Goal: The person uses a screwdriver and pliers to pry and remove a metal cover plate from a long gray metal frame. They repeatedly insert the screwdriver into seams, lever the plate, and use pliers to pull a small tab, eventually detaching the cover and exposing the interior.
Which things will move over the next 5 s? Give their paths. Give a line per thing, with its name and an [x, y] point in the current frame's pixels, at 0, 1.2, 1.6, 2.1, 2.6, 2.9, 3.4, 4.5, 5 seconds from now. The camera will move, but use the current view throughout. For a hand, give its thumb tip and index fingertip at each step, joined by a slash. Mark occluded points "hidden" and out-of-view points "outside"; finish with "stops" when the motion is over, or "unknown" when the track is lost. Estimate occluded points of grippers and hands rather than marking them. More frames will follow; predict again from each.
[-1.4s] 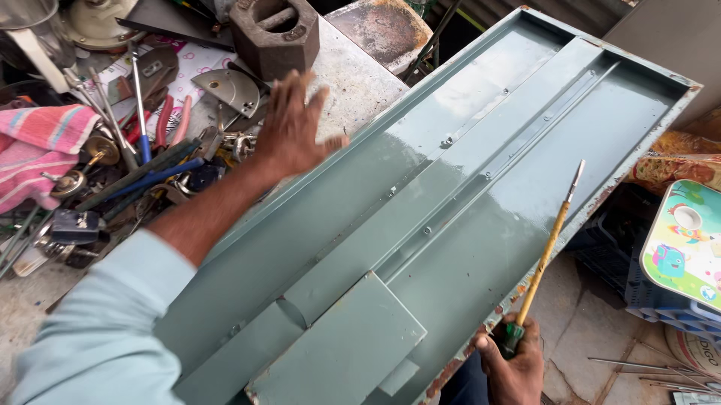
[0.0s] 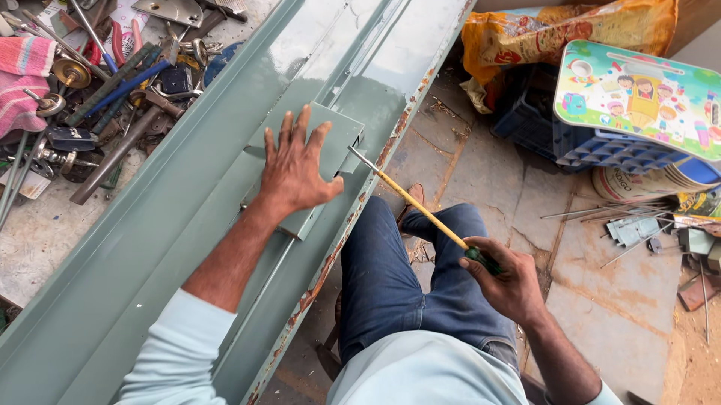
long screwdriver with yellow shaft and green handle: [426, 213] [405, 267] [416, 276] [411, 278] [403, 260] [408, 275] [420, 267] [420, 267] [448, 269]
left hand: [332, 183]/[322, 123] [325, 226]/[302, 192] [324, 222]/[300, 191] [321, 223]/[301, 191] [322, 218]/[300, 187] [323, 222]/[304, 188] [328, 225]/[305, 187] [321, 222]/[308, 189] [325, 228]/[310, 190]
right hand: [461, 263]/[467, 239] [458, 305]/[448, 280] [468, 305]/[467, 310] [466, 299]/[454, 292] [455, 289]/[459, 269] [461, 289]/[452, 316] [468, 307]/[474, 282] [466, 303]/[480, 285] [483, 302]/[490, 290]

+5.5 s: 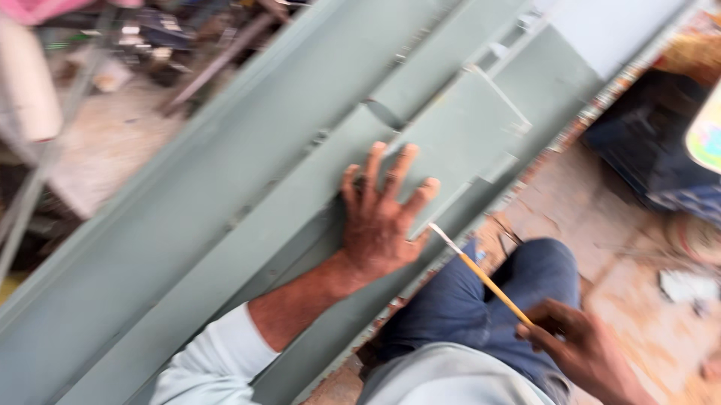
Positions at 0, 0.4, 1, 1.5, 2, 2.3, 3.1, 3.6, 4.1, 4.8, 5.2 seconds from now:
long screwdriver with yellow shaft and green handle: [496, 290] [501, 293] [502, 288] [501, 287] [503, 283] [513, 272] [550, 212] [499, 55] stops
left hand: [427, 230]/[431, 185] [423, 223]/[425, 184] [423, 224]/[426, 184] [422, 225]/[425, 184] [423, 224]/[425, 185] [424, 223]/[426, 184] [420, 222]/[426, 182] [420, 222]/[428, 180] [423, 220]/[430, 174] [417, 228]/[421, 175] [415, 229]/[405, 161]
right hand: [524, 331]/[530, 331] [511, 314]/[514, 311] [510, 300]/[509, 294] [505, 292]/[496, 293] [494, 285]/[494, 279] [505, 272]/[512, 270] [535, 210]/[542, 206] [473, 128]/[472, 127] [428, 222]/[434, 219] [421, 226]/[424, 223] [423, 229]/[426, 219]

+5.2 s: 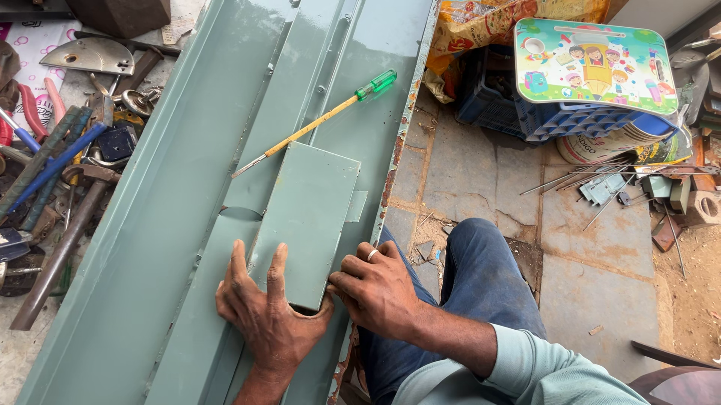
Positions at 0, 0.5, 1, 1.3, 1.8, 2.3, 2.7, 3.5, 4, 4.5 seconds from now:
right hand: [333, 292]/[332, 281] [328, 289]/[335, 286] [328, 294]/[330, 282] [333, 291]/[344, 290] [338, 298]/[333, 288] [334, 290]/[336, 286] [333, 295]/[333, 290] [339, 289]/[338, 281] [195, 218]/[177, 185] [355, 149]/[350, 130]

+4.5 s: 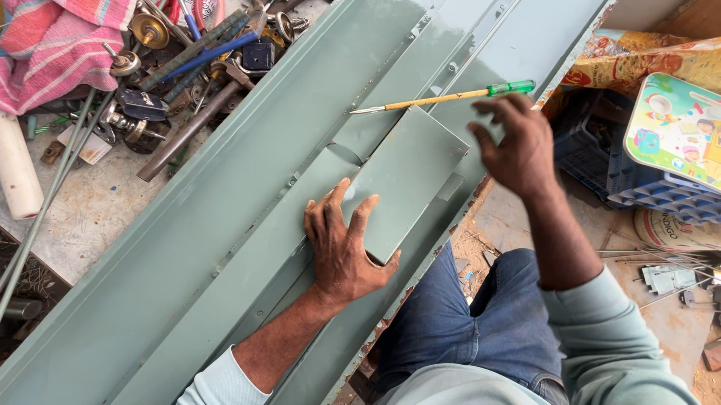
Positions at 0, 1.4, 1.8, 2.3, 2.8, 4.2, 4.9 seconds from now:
long screwdriver with yellow shaft and green handle: [442, 99] [529, 196] [528, 204] [534, 206] [523, 210] [533, 216] [537, 212]
left hand: [396, 250]/[374, 195] [414, 251]/[393, 181] [453, 169]/[462, 119] [470, 164]/[458, 141] [471, 170]/[465, 144] [454, 160]/[449, 133] [456, 160]/[450, 131]
right hand: [473, 129]/[476, 109] [569, 242]/[569, 222] [564, 251]/[560, 232] [576, 257]/[571, 236] [572, 260]/[562, 242] [579, 262]/[567, 244] [586, 263]/[576, 245]

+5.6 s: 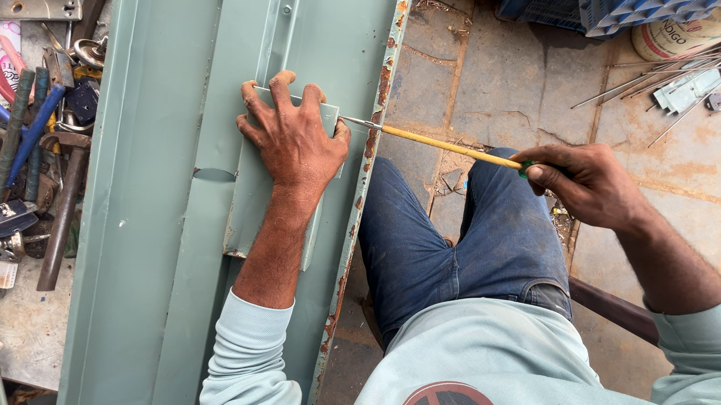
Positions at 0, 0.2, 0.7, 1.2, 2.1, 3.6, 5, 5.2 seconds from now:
left hand: [340, 126]/[317, 101] [339, 128]/[317, 102] [339, 126]/[317, 102] [344, 123]/[316, 104] [369, 128]/[316, 103] [360, 119]/[304, 105] stops
right hand: [530, 171]/[515, 160] [532, 172]/[520, 156] [524, 190]/[516, 167] [466, 170]/[457, 151] [448, 158]/[439, 149] [455, 157]/[448, 140] [448, 156]/[440, 141] [451, 157]/[441, 140]

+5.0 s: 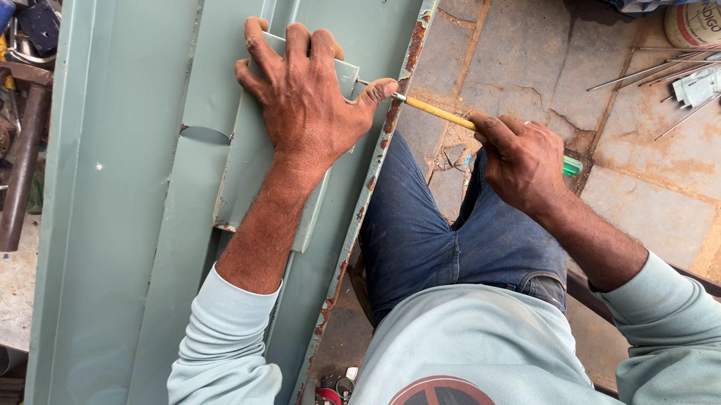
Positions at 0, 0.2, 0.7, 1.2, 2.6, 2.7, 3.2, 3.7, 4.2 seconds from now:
long screwdriver with yellow shaft and green handle: [466, 124] [468, 123] [471, 126] [474, 126] [481, 130] [486, 130] [495, 121] [504, 112] [503, 113]
left hand: [394, 83]/[328, 55] [395, 86]/[327, 58] [394, 84]/[323, 56] [401, 83]/[330, 55] [401, 94]/[333, 48] [403, 95]/[334, 49] [402, 96]/[337, 54] [397, 96]/[335, 54] [395, 101]/[333, 57]
right hand: [479, 135]/[472, 117] [481, 137]/[474, 117] [488, 144]/[476, 122] [485, 142]/[482, 123] [492, 141]/[493, 131] [493, 142]/[499, 134] [496, 124]/[507, 124] [498, 115]/[505, 115] [483, 112]/[493, 108]

